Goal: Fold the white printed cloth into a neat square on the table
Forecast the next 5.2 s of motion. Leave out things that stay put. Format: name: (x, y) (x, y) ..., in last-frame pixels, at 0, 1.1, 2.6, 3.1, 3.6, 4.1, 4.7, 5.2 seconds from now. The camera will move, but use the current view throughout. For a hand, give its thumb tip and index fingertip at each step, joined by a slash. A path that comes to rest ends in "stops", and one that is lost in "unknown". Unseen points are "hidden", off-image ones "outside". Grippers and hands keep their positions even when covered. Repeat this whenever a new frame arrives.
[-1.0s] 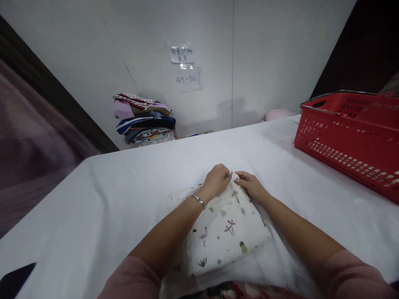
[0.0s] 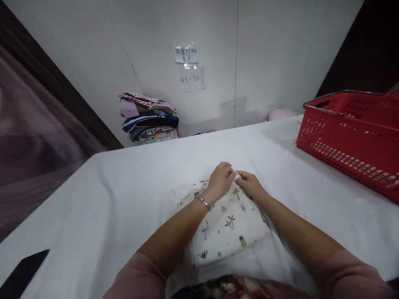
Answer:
white printed cloth: (223, 223) (223, 223) (218, 220) (222, 222) (223, 223) (219, 218) (215, 221) (214, 221)
left hand: (234, 173)/(235, 177) (233, 179)/(233, 181) (233, 167)/(231, 170) (237, 177)/(233, 180) (234, 172)/(234, 167) (200, 177)/(199, 174) (181, 198)/(174, 199) (179, 195)/(175, 200)
right hand: (235, 180)/(231, 172) (237, 182)/(234, 173) (236, 177)/(231, 173) (236, 177)/(230, 170) (235, 177)/(234, 165) (235, 182)/(233, 170) (229, 198)/(225, 184) (226, 211)/(221, 196)

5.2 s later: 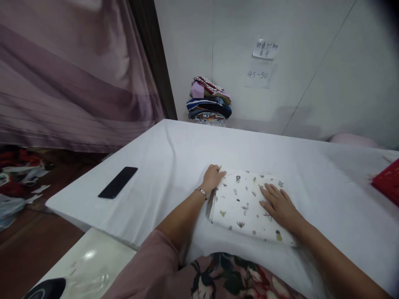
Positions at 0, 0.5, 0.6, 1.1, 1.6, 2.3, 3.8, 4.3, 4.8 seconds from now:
left hand: (225, 172)/(220, 174) (225, 179)/(219, 176) (225, 179)/(220, 177) (219, 170)/(221, 172) (220, 171)/(221, 173) (220, 169)/(223, 170) (223, 169)/(222, 164) stops
right hand: (263, 204)/(260, 189) (252, 187)/(248, 177) (242, 180)/(238, 171) (227, 174)/(226, 174) (227, 171)/(225, 172) (225, 169)/(223, 165) (227, 167)/(224, 164) (226, 168)/(222, 161) (260, 177)/(257, 174)

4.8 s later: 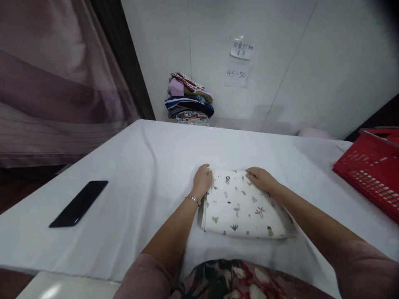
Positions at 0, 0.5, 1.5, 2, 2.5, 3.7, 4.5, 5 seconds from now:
white printed cloth: (242, 203) (238, 202) (248, 202) (250, 204) (243, 202) (220, 207) (211, 196) (213, 199)
left hand: (211, 171)/(210, 165) (210, 171)/(209, 166) (213, 171)/(208, 170) (207, 187)/(202, 194) (210, 208)/(206, 210) (196, 180)/(193, 169) (186, 171)/(180, 162) (206, 173)/(207, 167)
right hand: (248, 174)/(245, 172) (245, 182)/(244, 171) (212, 234)/(210, 206) (211, 236)/(209, 209) (268, 210)/(267, 195) (267, 204)/(261, 197) (237, 191)/(236, 185) (234, 191)/(236, 180)

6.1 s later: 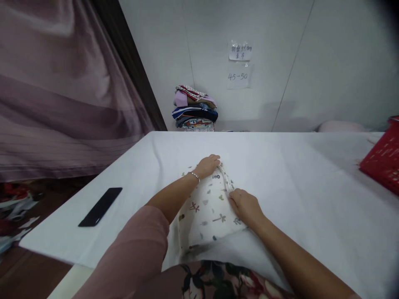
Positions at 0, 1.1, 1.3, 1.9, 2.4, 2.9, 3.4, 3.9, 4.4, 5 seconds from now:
left hand: (215, 165)/(218, 166) (216, 168)/(218, 169) (213, 167)/(215, 170) (217, 167)/(222, 167) (218, 167)/(222, 167) (217, 167)/(222, 167) (214, 166)/(219, 167) (215, 166)/(217, 168) (220, 164)/(221, 165) (219, 165)/(222, 157)
right hand: (231, 198)/(231, 201) (233, 197)/(233, 199) (231, 200)/(229, 200) (232, 201)/(228, 198) (231, 200)/(225, 197) (233, 204)/(224, 194) (232, 208)/(222, 196) (232, 210)/(220, 196) (236, 202)/(232, 187) (236, 204)/(232, 188)

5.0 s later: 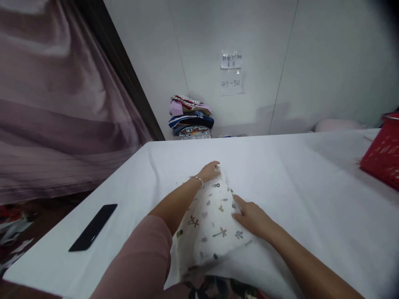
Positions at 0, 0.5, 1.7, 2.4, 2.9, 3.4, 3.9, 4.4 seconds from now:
right hand: (237, 214)/(232, 196) (238, 209)/(238, 208) (236, 208)/(239, 211) (237, 207)/(236, 210) (234, 209)/(232, 211) (236, 207)/(238, 213) (237, 212)/(231, 205) (238, 215)/(234, 195)

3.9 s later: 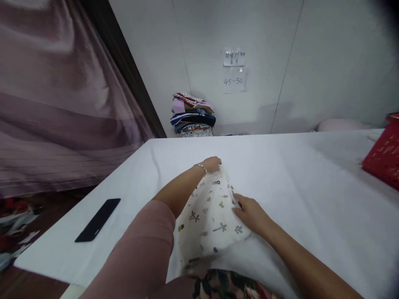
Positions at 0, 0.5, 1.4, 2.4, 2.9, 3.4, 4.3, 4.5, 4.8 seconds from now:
left hand: (218, 170)/(221, 166) (219, 167)/(223, 166) (221, 175)/(221, 165) (225, 199)/(225, 189) (228, 201)/(226, 188) (228, 202)/(228, 188) (231, 202)/(231, 189) (230, 200)/(227, 186) (231, 202)/(228, 186)
right hand: (237, 209)/(231, 202) (238, 212)/(234, 192) (239, 212)/(236, 192) (234, 195)/(232, 184) (233, 189)/(233, 178) (232, 187)/(229, 177) (231, 182)/(229, 173) (229, 180)/(229, 172) (228, 180)/(228, 170)

